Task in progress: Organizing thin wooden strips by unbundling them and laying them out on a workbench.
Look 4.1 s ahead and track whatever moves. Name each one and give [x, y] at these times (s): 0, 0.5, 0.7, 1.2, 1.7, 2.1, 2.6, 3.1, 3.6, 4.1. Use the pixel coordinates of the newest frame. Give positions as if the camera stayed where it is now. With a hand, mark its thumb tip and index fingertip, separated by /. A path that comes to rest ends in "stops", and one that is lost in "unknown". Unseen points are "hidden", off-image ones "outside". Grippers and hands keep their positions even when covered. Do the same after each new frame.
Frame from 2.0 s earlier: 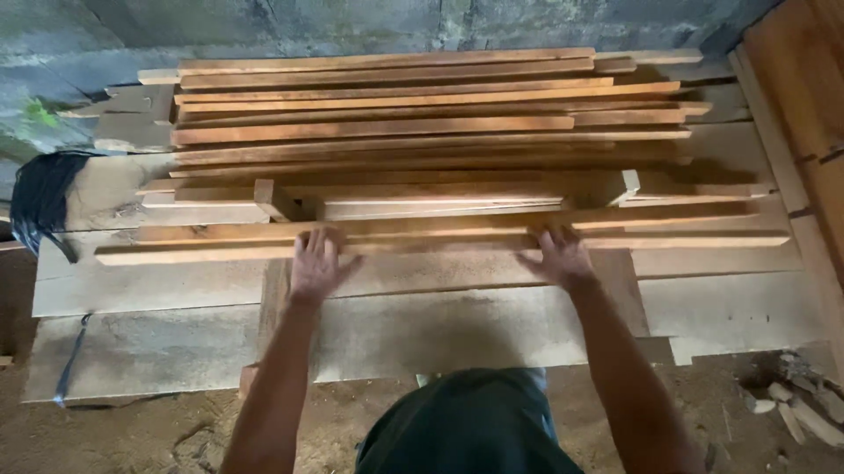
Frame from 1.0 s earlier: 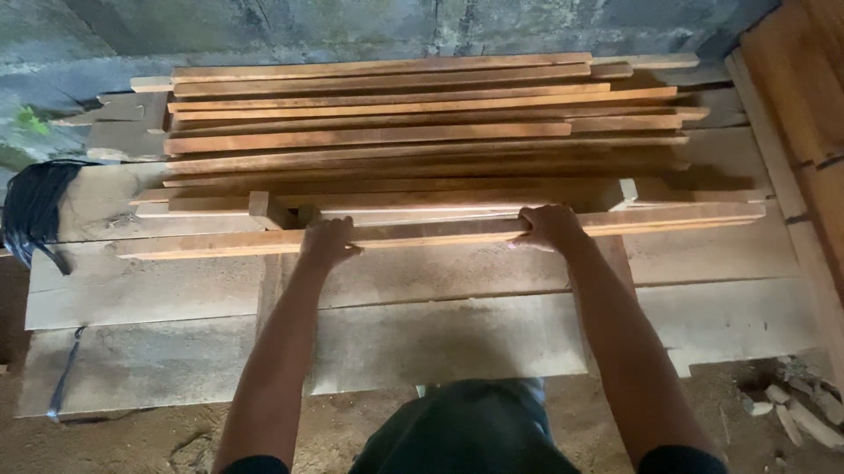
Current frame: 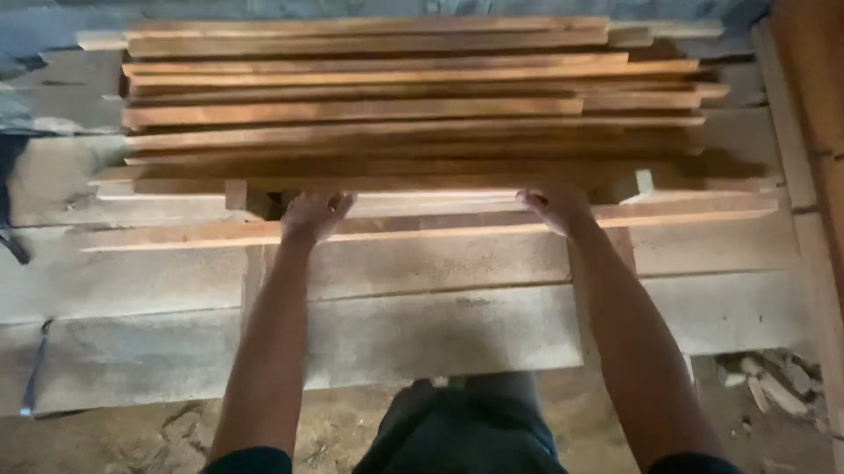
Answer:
reddish wooden strip: [415, 132] [415, 132] [415, 132] [415, 132] [415, 132] [415, 132] [433, 126] [434, 122] [434, 130] [458, 169]
left hand: [353, 198]/[339, 211] [340, 197]/[324, 208] [339, 191]/[317, 204] [340, 187]/[324, 201] [350, 194]/[337, 186] [351, 172]/[335, 150] [345, 158]/[335, 139] [351, 150]/[338, 145] [342, 153]/[340, 137] [340, 165]/[339, 151]
right hand: [518, 198]/[524, 200] [523, 194]/[529, 203] [520, 198]/[526, 201] [511, 188]/[519, 186] [508, 172]/[515, 157] [502, 148]/[507, 130] [497, 138]/[504, 118] [483, 145]/[487, 121] [484, 148]/[495, 120] [502, 170]/[527, 134]

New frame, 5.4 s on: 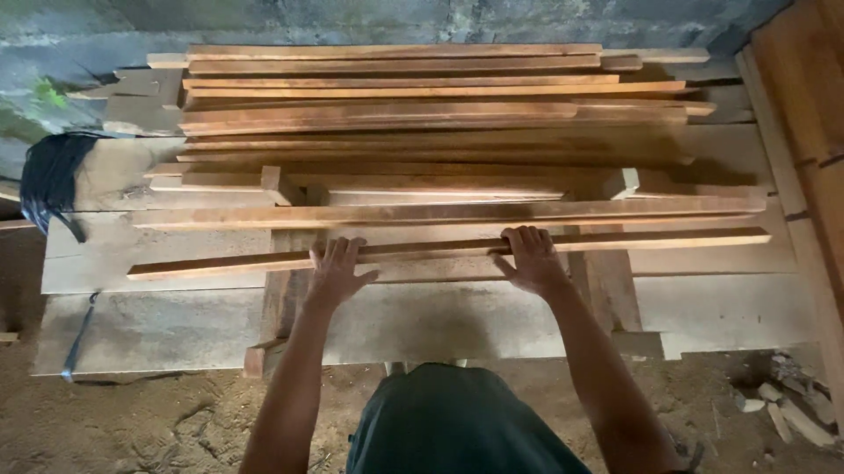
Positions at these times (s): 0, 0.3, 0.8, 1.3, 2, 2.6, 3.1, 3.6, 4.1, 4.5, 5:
long pale wooden strip: [448, 211] [448, 211] [448, 211] [448, 211] [448, 211] [452, 230] stops
shorter orange wooden strip: [402, 82] [402, 82] [402, 82] [402, 82] [402, 82] [402, 82] [402, 82] [402, 82] [402, 82] [395, 87] [400, 103]
left hand: [376, 269]/[362, 242] [369, 267]/[367, 246] [353, 271]/[358, 255] [353, 257]/[352, 253] [341, 265]/[332, 260] [371, 246]/[364, 222] [377, 238]/[360, 233] [374, 211]/[362, 227] [344, 118]/[339, 114] [336, 76]/[333, 56] [336, 91]/[332, 87]
right hand: [495, 262]/[506, 240] [502, 256]/[502, 237] [525, 259]/[526, 253] [526, 251]/[524, 248] [538, 261]/[573, 249] [499, 244]/[512, 225] [495, 251]/[509, 232] [501, 204]/[508, 207] [484, 115]/[488, 109] [489, 67]/[499, 46] [490, 82]/[500, 77]

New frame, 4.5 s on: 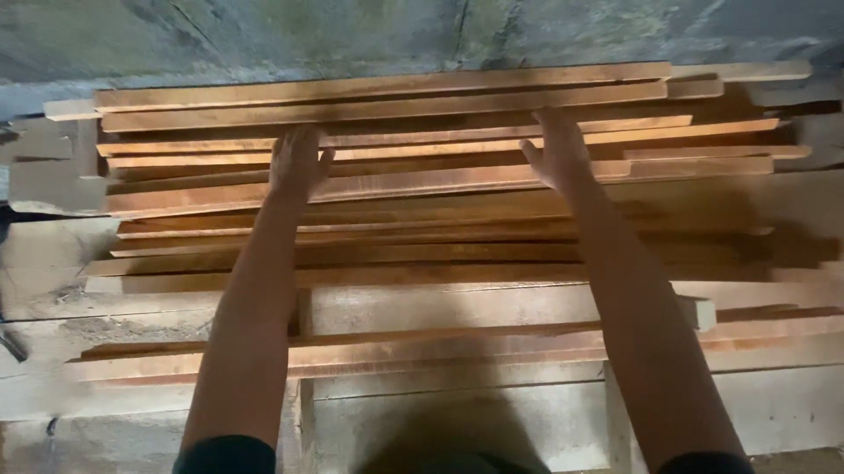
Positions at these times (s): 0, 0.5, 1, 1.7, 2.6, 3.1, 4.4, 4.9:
shorter orange wooden strip: [398, 137] [405, 155] [411, 183] [444, 296] [457, 351] [458, 353] [462, 363] [456, 369]
left hand: [327, 155]/[322, 132] [329, 174]/[323, 169] [324, 197]/[308, 165] [365, 371]/[360, 351] [380, 401]/[375, 378] [370, 397]/[353, 377] [376, 395]/[359, 391] [375, 405]/[353, 377]
right hand: [519, 143]/[531, 115] [519, 159]/[532, 152] [541, 178]/[551, 161] [577, 363]/[612, 334] [557, 402]/[574, 383] [558, 399]/[574, 384] [574, 406]/[589, 389] [569, 402]/[595, 361]

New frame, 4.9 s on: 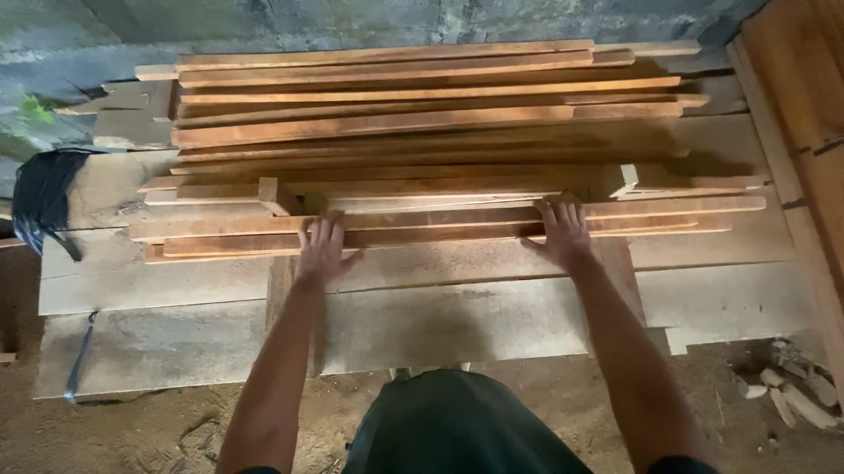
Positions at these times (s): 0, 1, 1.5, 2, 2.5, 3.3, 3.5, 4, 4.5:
left hand: [363, 250]/[345, 221] [359, 261]/[354, 217] [371, 257]/[362, 220] [380, 253]/[381, 210] [365, 226]/[357, 199] [361, 190]/[346, 207] [351, 170]/[345, 169] [334, 97]/[325, 85] [343, 84]/[324, 74]
right hand: [516, 240]/[535, 203] [516, 253]/[516, 205] [502, 248]/[506, 210] [490, 245]/[484, 202] [491, 228]/[494, 194] [489, 184]/[507, 196] [499, 158]/[508, 157] [492, 84]/[496, 84] [474, 64]/[493, 45]

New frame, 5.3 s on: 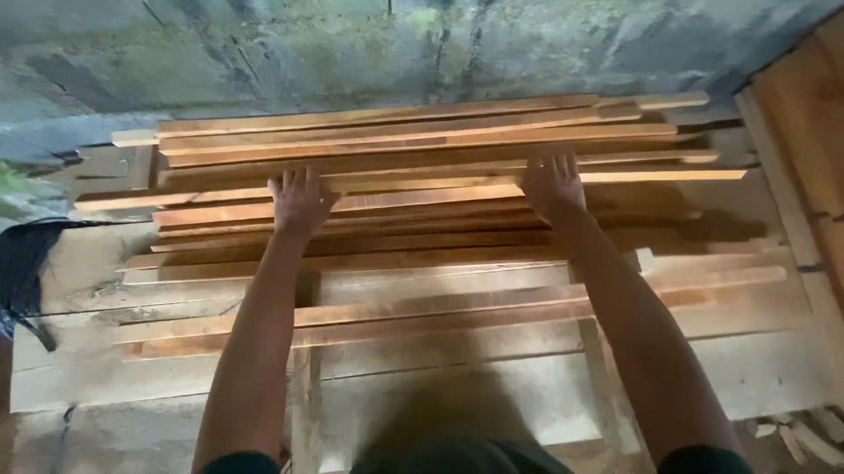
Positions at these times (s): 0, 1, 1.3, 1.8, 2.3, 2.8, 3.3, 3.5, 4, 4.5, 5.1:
long golden wooden strip: [419, 184] [439, 329] [439, 330] [441, 337] [437, 336] [444, 349] [447, 336] [441, 338] [443, 354] [442, 344] [437, 338]
left hand: [335, 199]/[314, 175] [352, 352]/[323, 335] [354, 353]/[326, 330] [343, 357]/[323, 339] [343, 359]/[329, 333] [347, 365]/[342, 353] [358, 357]/[344, 319] [384, 357]/[371, 305] [386, 372]/[372, 330] [402, 365]/[382, 320] [394, 300]/[377, 311]
right hand: [530, 179]/[535, 166] [528, 341]/[539, 321] [528, 340]/[535, 320] [546, 340]/[547, 317] [540, 340]/[545, 319] [539, 345]/[549, 331] [522, 337]/[523, 291] [513, 347]/[514, 298] [516, 358]/[519, 319] [475, 355]/[481, 312] [472, 301]/[495, 311]

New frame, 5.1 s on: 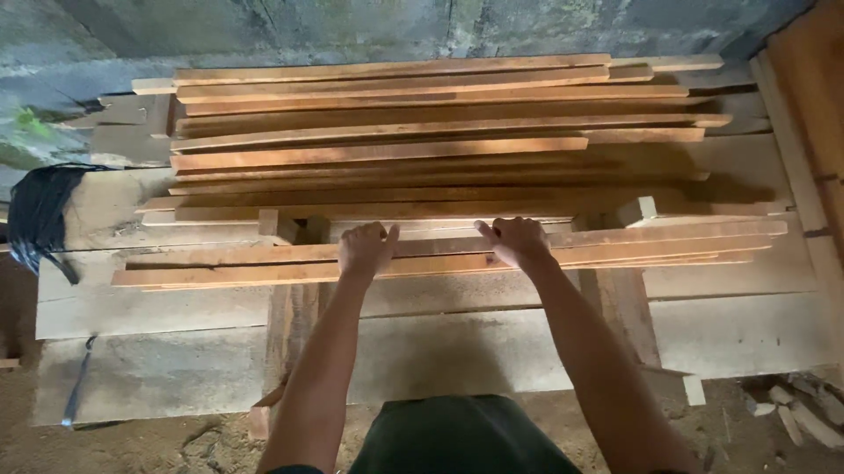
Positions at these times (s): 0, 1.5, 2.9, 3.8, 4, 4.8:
tan wooden strip: [393, 86] [393, 86] [393, 86] [385, 115] [392, 143] [392, 161]
long orange wooden strip: [437, 97] [437, 97] [436, 96] [437, 119] [441, 141] [457, 173]
left hand: [399, 231]/[382, 244] [338, 134]/[333, 134] [343, 104]/[333, 80] [360, 131]/[335, 117] [362, 154]/[339, 140] [338, 191]/[331, 171]
right hand: [476, 230]/[499, 244] [496, 132]/[497, 125] [508, 90]/[514, 79] [496, 130]/[510, 107] [499, 140]/[511, 125] [530, 168]/[543, 158]

